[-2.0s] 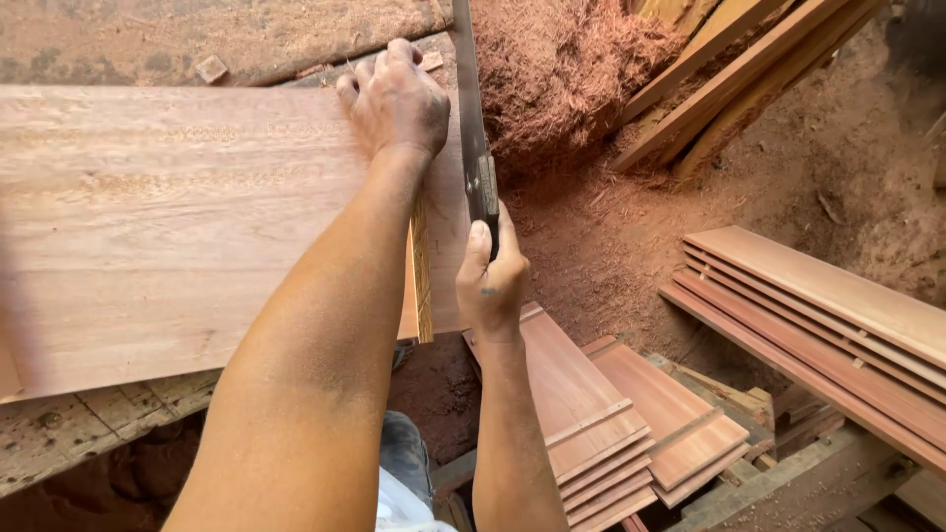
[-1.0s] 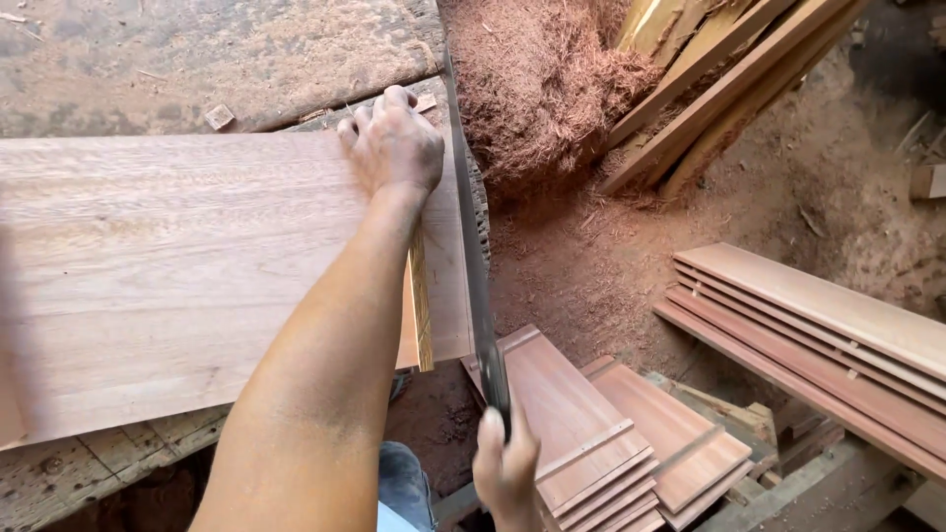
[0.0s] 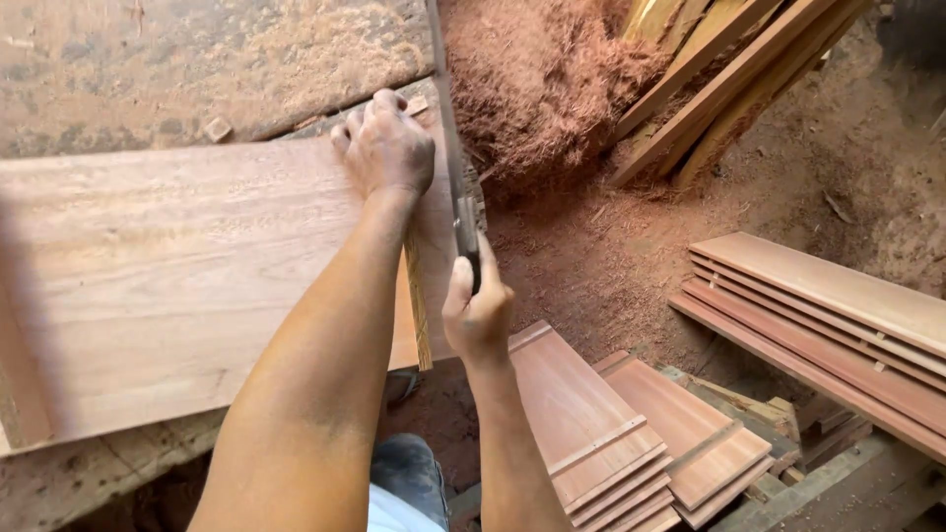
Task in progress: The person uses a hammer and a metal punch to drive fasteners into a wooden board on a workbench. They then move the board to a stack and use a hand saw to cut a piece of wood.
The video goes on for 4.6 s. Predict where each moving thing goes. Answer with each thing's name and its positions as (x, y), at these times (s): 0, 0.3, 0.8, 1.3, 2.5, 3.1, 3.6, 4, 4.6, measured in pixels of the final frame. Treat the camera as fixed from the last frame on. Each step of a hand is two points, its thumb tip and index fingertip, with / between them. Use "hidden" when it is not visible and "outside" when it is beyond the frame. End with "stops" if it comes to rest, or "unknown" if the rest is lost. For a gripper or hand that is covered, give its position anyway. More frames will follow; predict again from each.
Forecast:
hand saw with black handle: (452, 148) (449, 142) (455, 142) (429, 158) (420, 119) (460, 269) (448, 240) (431, 156) (434, 160)
wide wooden board with two battens: (222, 284) (208, 278) (197, 317) (228, 292) (146, 313) (188, 251) (197, 245) (201, 255) (196, 254)
left hand: (401, 113)/(401, 104) (396, 108)/(395, 99) (336, 187)/(307, 159) (88, 378)/(60, 377) (347, 196)/(283, 160) (346, 147)/(270, 109) stops
right hand: (466, 261)/(473, 232) (463, 257)/(473, 227) (478, 283)/(484, 252) (455, 288)/(462, 259) (456, 265)/(457, 230) (492, 420)/(499, 383) (483, 398)/(489, 359) (459, 271)/(460, 235) (462, 278)/(457, 254)

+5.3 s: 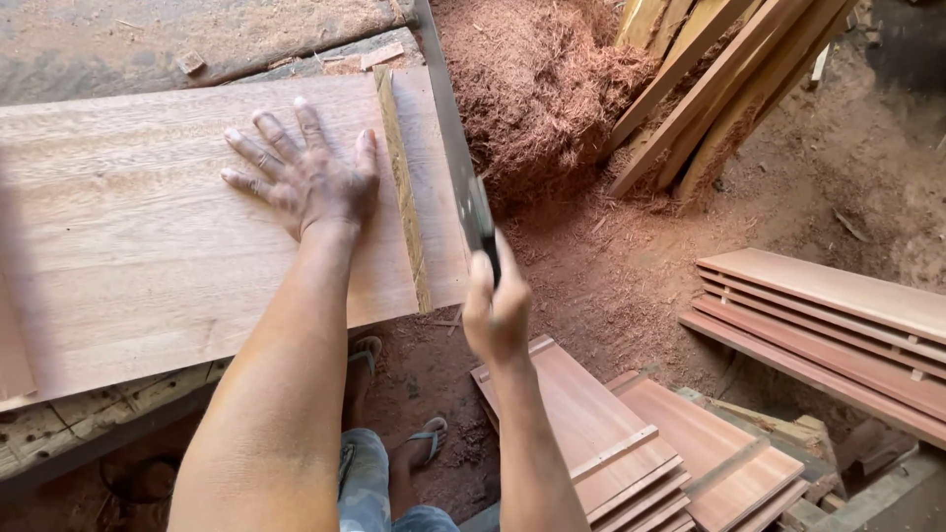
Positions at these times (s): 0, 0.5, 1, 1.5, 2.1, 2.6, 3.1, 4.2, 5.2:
hand saw with black handle: (457, 148) (449, 122) (454, 134) (458, 170) (457, 168) (466, 223) (457, 166) (442, 90) (457, 205)
wide wooden board with two battens: (214, 233) (214, 235) (214, 232) (215, 235) (212, 240) (214, 239) (212, 245) (201, 263) (198, 217)
left hand: (368, 135)/(294, 98) (367, 136)/(296, 99) (372, 139)/(298, 101) (371, 136)/(298, 100) (371, 142)/(298, 105) (374, 147)/(301, 109) (371, 147)/(300, 111) (373, 158)/(300, 120) (360, 132)/(289, 93)
right hand: (483, 258)/(484, 222) (475, 233)/(477, 203) (481, 270)/(478, 238) (493, 327)/(491, 292) (490, 321)/(488, 285) (501, 376)/(503, 334) (487, 314)/(486, 277) (472, 204)/(477, 175) (488, 366)/(492, 326)

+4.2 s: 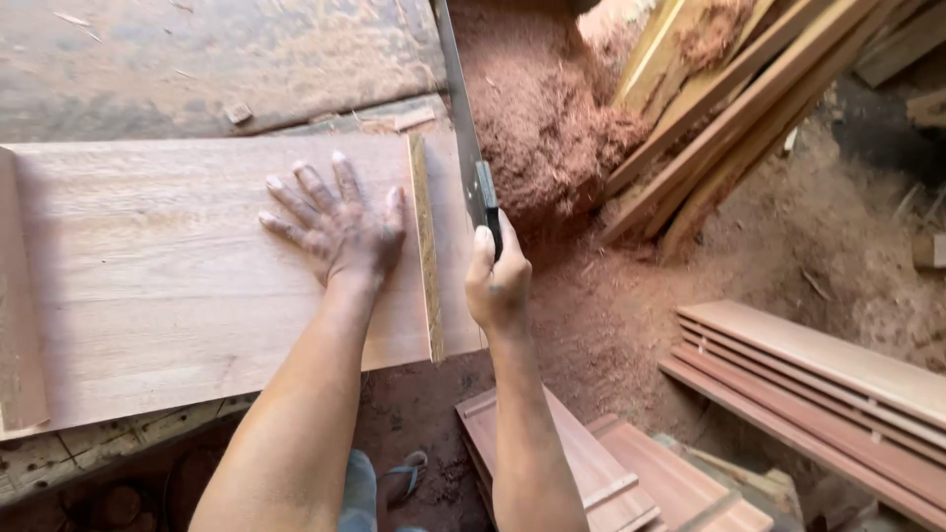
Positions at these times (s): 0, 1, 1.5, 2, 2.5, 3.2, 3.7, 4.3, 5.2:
hand saw with black handle: (463, 126) (467, 226) (468, 196) (462, 192) (467, 186) (468, 221) (470, 189) (472, 190) (465, 208)
wide wooden board with two battens: (229, 270) (230, 228) (228, 222) (228, 234) (233, 220) (206, 228) (227, 227) (235, 233) (232, 244)
left hand: (393, 180)/(328, 143) (383, 157)/(319, 119) (383, 151)/(313, 112) (375, 151)/(308, 113) (382, 157)/(316, 118) stops
right hand: (485, 227)/(489, 201) (491, 375)/(495, 339) (489, 332)/(488, 305) (482, 308)/(486, 277) (489, 327)/(494, 297) (495, 361)/(494, 331) (491, 304)/(494, 272) (493, 310)/(494, 277) (495, 355)/(498, 321)

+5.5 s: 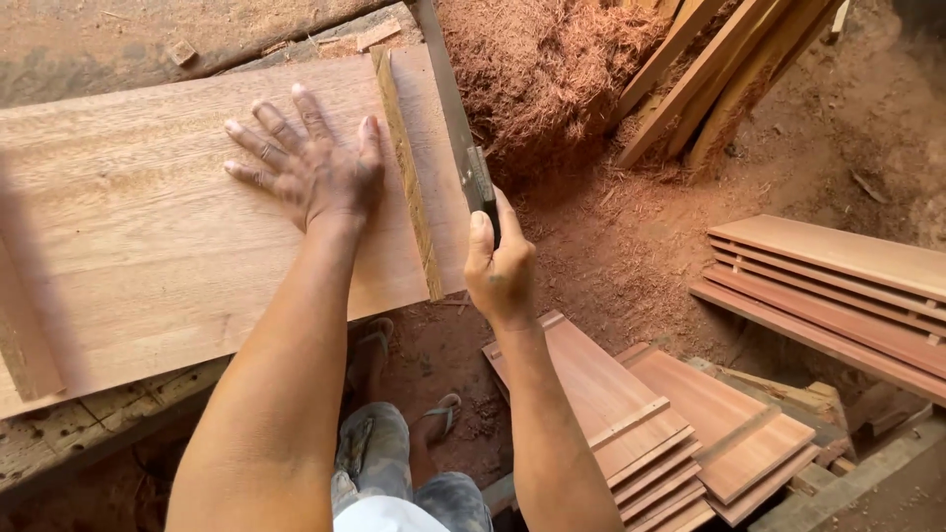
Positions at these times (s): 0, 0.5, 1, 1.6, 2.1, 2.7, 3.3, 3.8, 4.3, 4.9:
hand saw with black handle: (454, 111) (482, 205) (478, 197) (483, 228) (481, 228) (488, 279) (489, 307) (469, 231) (461, 216) (462, 229)
wide wooden board with two battens: (225, 222) (224, 199) (225, 203) (220, 197) (228, 189) (224, 191) (214, 186) (209, 191) (198, 163) (192, 161)
left hand: (370, 116)/(292, 81) (378, 110)/(304, 71) (372, 103)/(293, 63) (369, 104)/(288, 64) (370, 102)/(291, 61) (362, 92)/(282, 55) (358, 76)/(283, 37) (367, 112)/(320, 69) (412, 145)/(357, 85) (412, 152)/(364, 87)
right hand: (484, 212)/(487, 182) (515, 361)/(520, 323) (517, 360)/(523, 323) (519, 392)/(523, 354) (516, 397)/(521, 362) (518, 437)/(530, 401) (517, 477)/(532, 439) (508, 392)/(515, 353) (497, 388)/(505, 346) (489, 391)/(495, 351)

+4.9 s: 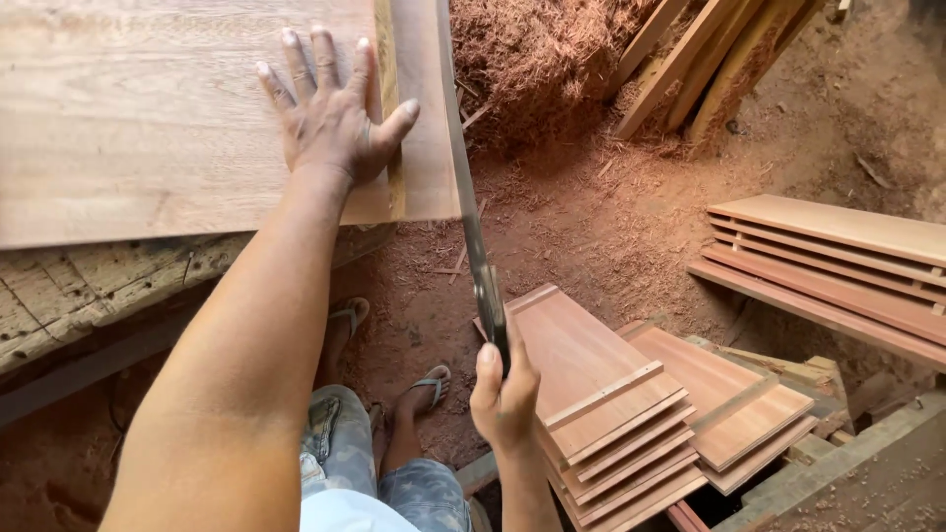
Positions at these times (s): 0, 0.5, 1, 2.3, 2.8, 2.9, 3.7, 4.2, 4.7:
hand saw with black handle: (464, 185) (502, 228) (507, 187) (485, 184) (493, 236) (501, 274) (479, 177) (481, 180) (485, 182)
wide wooden board with two battens: (185, 100) (181, 167) (166, 201) (194, 169) (189, 123) (189, 126) (186, 121) (191, 119) (201, 121)
left hand: (414, 104)/(366, 39) (443, 160)/(384, 99) (448, 153)/(383, 91) (424, 115)/(369, 63) (421, 95)/(371, 44) (418, 91)/(367, 39) (415, 85)/(366, 32) (413, 80)/(365, 23) (416, 80)/(368, 19)
right hand: (489, 348)/(495, 311) (541, 415)/(547, 371) (568, 384)/(574, 339) (539, 350)/(545, 310) (540, 421)/(547, 380) (550, 444)/(557, 403) (523, 353)/(527, 313) (524, 354)/(529, 315) (525, 362)/(530, 321)

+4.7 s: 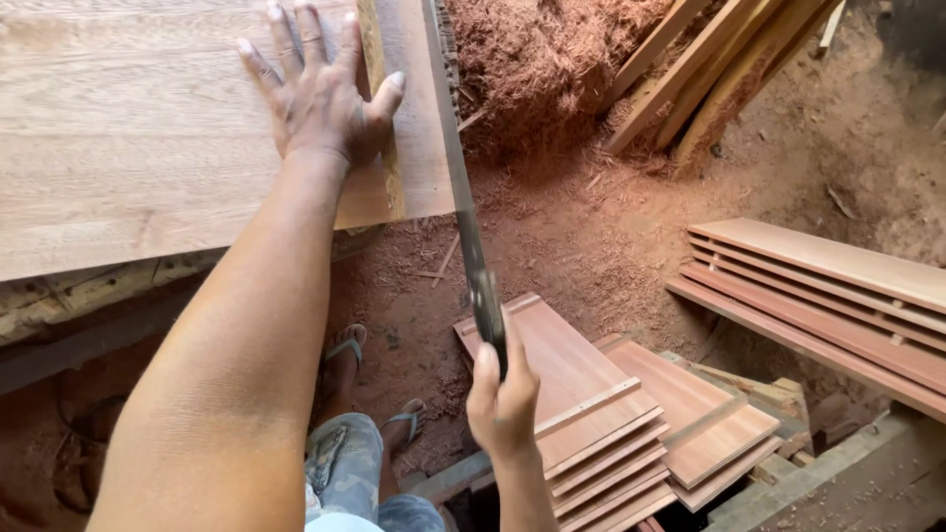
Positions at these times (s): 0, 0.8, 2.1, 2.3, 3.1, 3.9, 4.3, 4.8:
hand saw with black handle: (460, 185) (464, 224) (469, 238) (463, 197) (465, 243) (454, 146) (454, 199) (463, 248)
wide wooden board with two battens: (174, 103) (202, 113) (210, 114) (212, 117) (170, 98) (154, 93) (147, 90) (179, 104)
left hand: (397, 80)/(353, 18) (403, 76)/(357, 9) (399, 71)/(352, 7) (403, 73)/(358, 5) (393, 67)/(347, 2) (394, 69)/(345, 6) (391, 72)/(344, 5) (392, 63)/outside
right hand: (489, 364)/(497, 324) (489, 395)/(498, 351) (493, 408)/(504, 365) (492, 368)/(501, 328) (494, 434)/(507, 391) (484, 315)/(494, 275) (480, 391)/(497, 349) (483, 417)/(499, 374)

